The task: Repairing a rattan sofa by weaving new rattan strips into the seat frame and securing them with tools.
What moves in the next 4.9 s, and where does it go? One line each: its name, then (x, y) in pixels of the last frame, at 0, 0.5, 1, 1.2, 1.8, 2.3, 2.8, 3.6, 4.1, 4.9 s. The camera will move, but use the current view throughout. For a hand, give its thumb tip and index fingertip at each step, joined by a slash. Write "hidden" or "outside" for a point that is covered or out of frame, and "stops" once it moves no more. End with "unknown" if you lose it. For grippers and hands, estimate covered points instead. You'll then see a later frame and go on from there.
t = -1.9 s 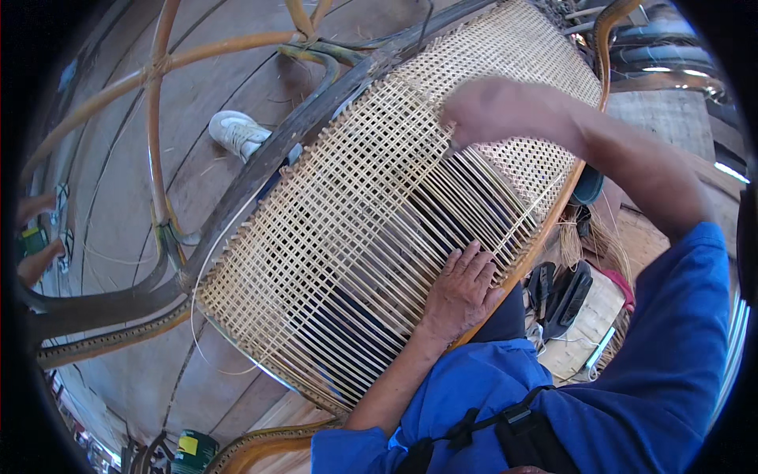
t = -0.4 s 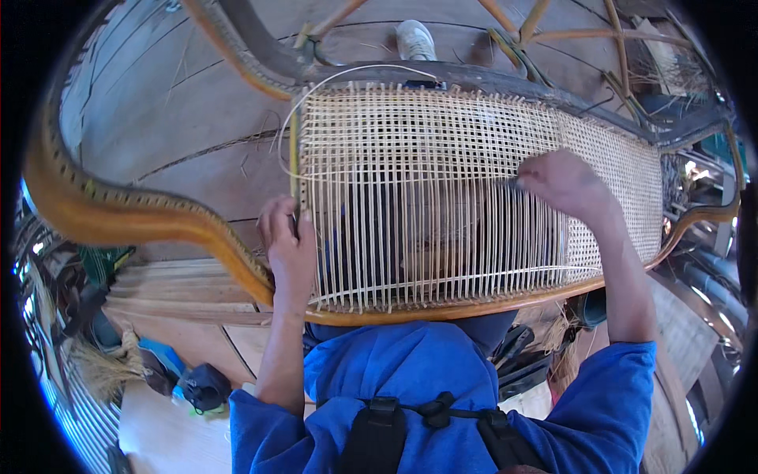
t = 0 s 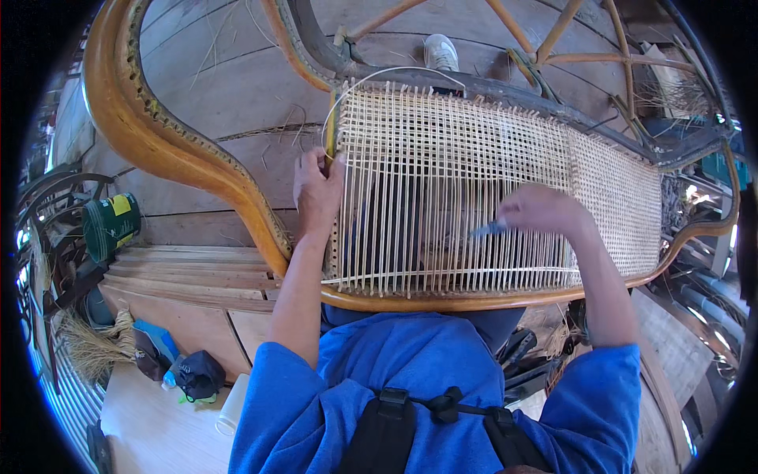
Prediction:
knife with black wrapped handle: (491, 228) (460, 209) (445, 189) (439, 161) (397, 182) (393, 170) (451, 219) (409, 212) (398, 208) (467, 238)
long thin rattan strip: (324, 140) (325, 146) (316, 150) (323, 146) (320, 149) (321, 146) (304, 148) (282, 175) (285, 170) (320, 161)
left hand: (338, 157)/(323, 152) (335, 161)/(329, 165) (333, 159)/(329, 166) (335, 159)/(330, 165) (336, 160)/(331, 165) (335, 160)/(331, 164) (326, 158)/(326, 164) (294, 178)/(296, 187) (293, 175)/(298, 185) (337, 166)/(325, 171)
right hand: (507, 216)/(510, 213) (474, 199)/(472, 199) (453, 189)/(454, 191) (441, 167)/(447, 173) (410, 185)/(414, 184) (398, 179)/(406, 175) (465, 209)/(460, 200) (434, 191)/(426, 196) (418, 172)/(421, 183) (478, 189)/(483, 195)

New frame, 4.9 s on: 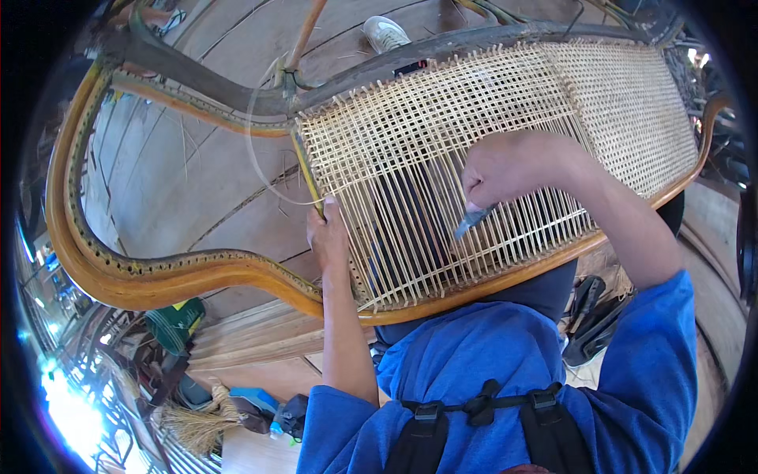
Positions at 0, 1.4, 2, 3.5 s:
knife with black wrapped handle: (471, 219) (475, 159) (474, 167) (515, 207)
long thin rattan strip: (310, 203) (287, 208) stops
left hand: (330, 198)/(326, 205) (436, 167)/(404, 140) (434, 164)/(402, 140) (536, 301)/(539, 283)
right hand: (459, 165)/(472, 165) (487, 169)/(485, 151) (488, 176)/(487, 175) (518, 177)/(530, 175)

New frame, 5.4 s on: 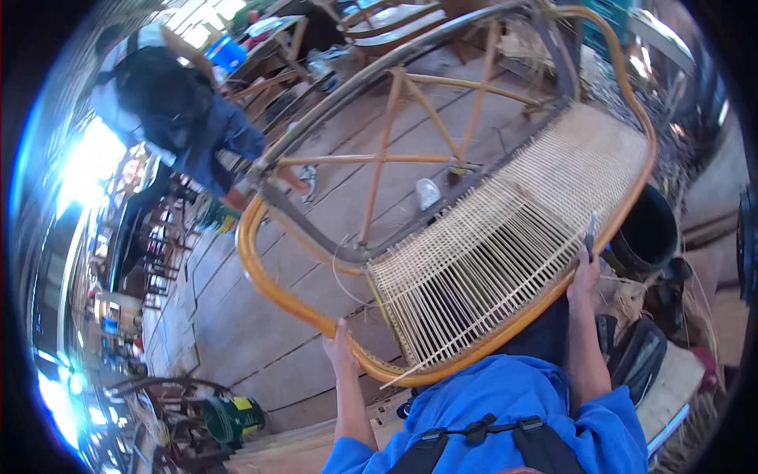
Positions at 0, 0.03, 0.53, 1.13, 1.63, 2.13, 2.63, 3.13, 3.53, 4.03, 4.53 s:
rattan sofa with woven cane panel: (456, 219) (452, 215) (448, 222) (438, 235) (415, 237) (419, 233) (429, 224) (422, 232) (424, 224) (405, 216) (384, 212)
knife with black wrapped handle: (590, 237) (590, 238) (596, 222) (605, 217) (444, 341) (248, 253) (248, 259) (234, 262) (230, 267) (249, 293) (261, 296)
hammer with black wrapped grip: hidden hidden hidden (535, 377) (535, 377) (560, 343) (529, 338) (533, 332) (541, 308) (535, 256) (544, 268)
left hand: (344, 317)/(342, 319) (342, 320)/(340, 322) (346, 326)/(340, 325) (348, 346)/(345, 343) (430, 357)/(435, 332) (243, 265)/(260, 252) (246, 265)/(263, 250) (229, 269)/(250, 248) (228, 279)/(252, 253) (237, 302)/(252, 269) (249, 315)/(279, 322)
right hand: (584, 251)/(583, 249) (584, 248)/(582, 246) (588, 230)/(588, 232) (597, 231)/(599, 226) (509, 328)/(508, 323) (557, 347)/(562, 343) (524, 305)/(524, 328) (521, 307)/(525, 314) (525, 289)/(534, 303) (523, 255)/(531, 268) (538, 268)/(548, 275)

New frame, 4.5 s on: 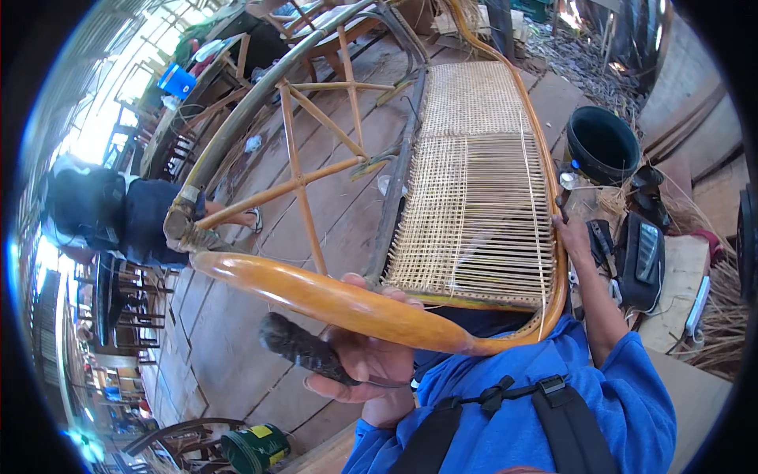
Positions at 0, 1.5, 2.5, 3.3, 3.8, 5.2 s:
rattan sofa with woven cane panel: (415, 190) (395, 213) stops
knife with black wrapped handle: (317, 355) (437, 167) (443, 178) (447, 171) (444, 164) (438, 176)
hammer with black wrapped grip: (563, 213) (490, 244) (490, 247) (491, 239) (491, 231) (480, 240)
left hand: (312, 390)/(365, 383) (452, 163)/(450, 166) (457, 176)/(454, 179) (461, 170)/(460, 171) (458, 161)/(457, 162) (453, 171)/(453, 173)
right hand: (557, 216)/(565, 220) (486, 214)/(482, 220) (485, 216)/(480, 223) (493, 207)/(484, 215) (489, 201)/(484, 208) (478, 210)/(476, 218)

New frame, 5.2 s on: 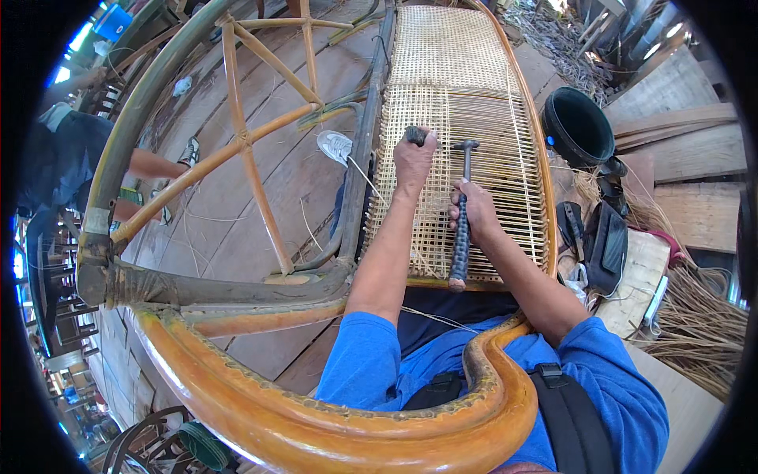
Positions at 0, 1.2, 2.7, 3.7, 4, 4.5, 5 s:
knife with black wrapped handle: (417, 136) (416, 149) (424, 158) (418, 159) (422, 157) (422, 161) (424, 164)
hammer with black wrapped grip: (463, 213) (474, 233) (475, 240) (485, 250) (491, 243) (498, 252) (499, 254)
left hand: (437, 134)/(434, 135) (434, 147)/(431, 146) (441, 157)/(437, 156) (439, 157)/(436, 160) (440, 156)/(437, 158) (441, 162)/(437, 164) (445, 167)/(441, 171)
right hand: (462, 180)/(458, 189) (472, 196)/(467, 203) (475, 203)/(467, 207) (477, 211)/(468, 219) (486, 203)/(478, 209) (492, 211)/(481, 218) (492, 215)/(479, 221)

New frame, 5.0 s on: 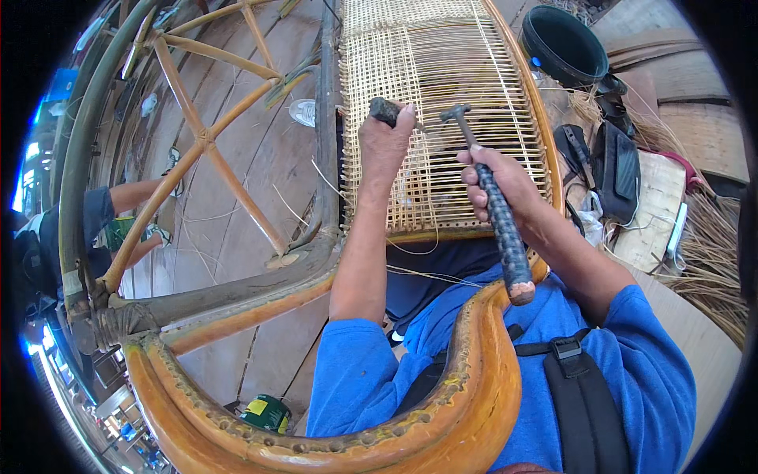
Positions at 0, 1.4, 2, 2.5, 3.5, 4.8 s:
knife with black wrapped handle: (388, 113) (391, 136) (402, 140) (398, 148) (392, 179) (406, 183)
hammer with black wrapped grip: (490, 197) (501, 219) (497, 229) (496, 232) (527, 235) (524, 256)
left hand: (412, 110)/(410, 115) (414, 132)/(411, 136) (422, 138)/(416, 140) (419, 145)/(413, 147) (416, 176)/(413, 176) (429, 184)/(420, 187)
right hand: (473, 153)/(461, 162) (478, 176)/(467, 188) (477, 185)/(465, 194) (474, 191)/(463, 204) (503, 199)/(490, 214) (501, 225)/(489, 240)

